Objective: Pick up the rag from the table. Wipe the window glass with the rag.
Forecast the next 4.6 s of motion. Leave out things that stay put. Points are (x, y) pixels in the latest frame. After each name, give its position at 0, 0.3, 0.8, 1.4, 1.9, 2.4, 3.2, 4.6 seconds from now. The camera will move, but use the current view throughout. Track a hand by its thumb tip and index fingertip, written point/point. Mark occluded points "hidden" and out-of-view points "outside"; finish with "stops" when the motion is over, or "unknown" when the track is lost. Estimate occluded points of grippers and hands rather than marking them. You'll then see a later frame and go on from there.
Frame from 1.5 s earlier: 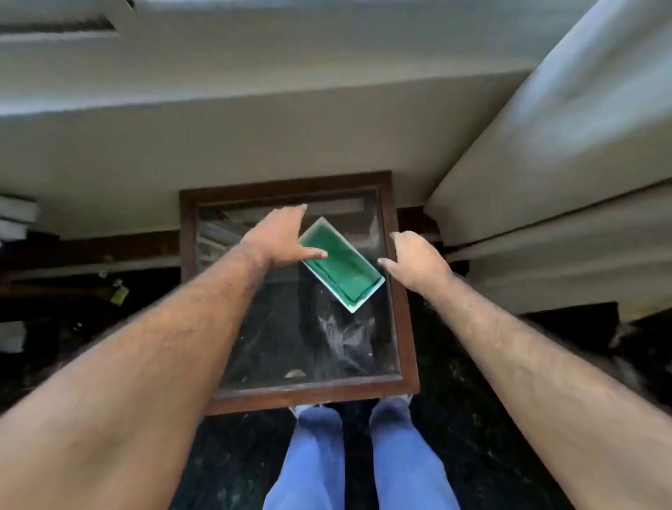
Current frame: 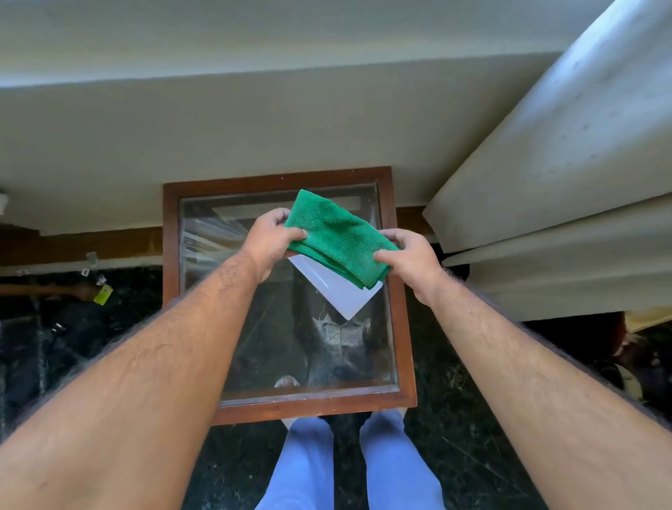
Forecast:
green folded rag: (339, 239) (344, 182) hidden hidden hidden hidden hidden hidden
left hand: (302, 236)/(303, 225) (296, 166)/(289, 157) unknown
right hand: (374, 256)/(372, 236) (389, 199)/(386, 191) unknown

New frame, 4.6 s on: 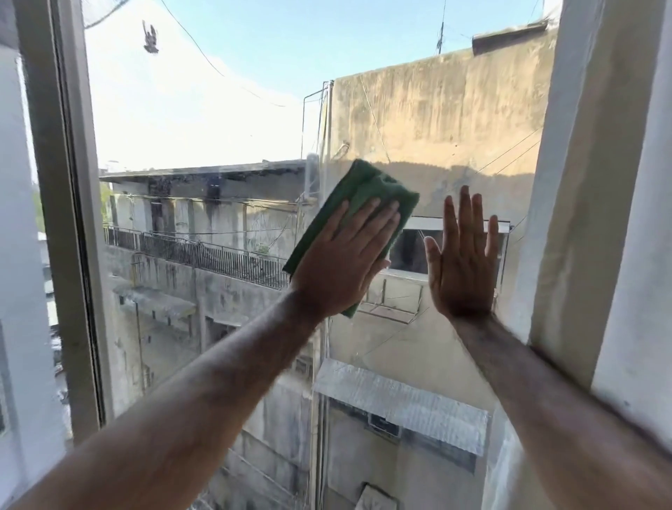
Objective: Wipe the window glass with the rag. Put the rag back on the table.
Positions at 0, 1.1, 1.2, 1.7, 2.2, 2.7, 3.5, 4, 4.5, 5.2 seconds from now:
green folded rag: (352, 233) (268, 247) (256, 196) (289, 291) (244, 198) (276, 236) (273, 236) (249, 319) outside outside
left hand: (387, 255)/(390, 210) (308, 256)/(295, 213) (302, 192)/(269, 156) (323, 322)/(325, 276) (298, 197)/(262, 156) (280, 216)/(297, 191) (280, 194)/(263, 173) (186, 298)/(186, 295) outside outside
right hand: (434, 233)/(458, 195) (444, 233)/(458, 196) (441, 233)/(458, 196) (441, 234)/(459, 196) (441, 234)/(459, 197) (440, 235)/(460, 197) (337, 244)/(359, 216) (302, 324)/(307, 316) outside outside

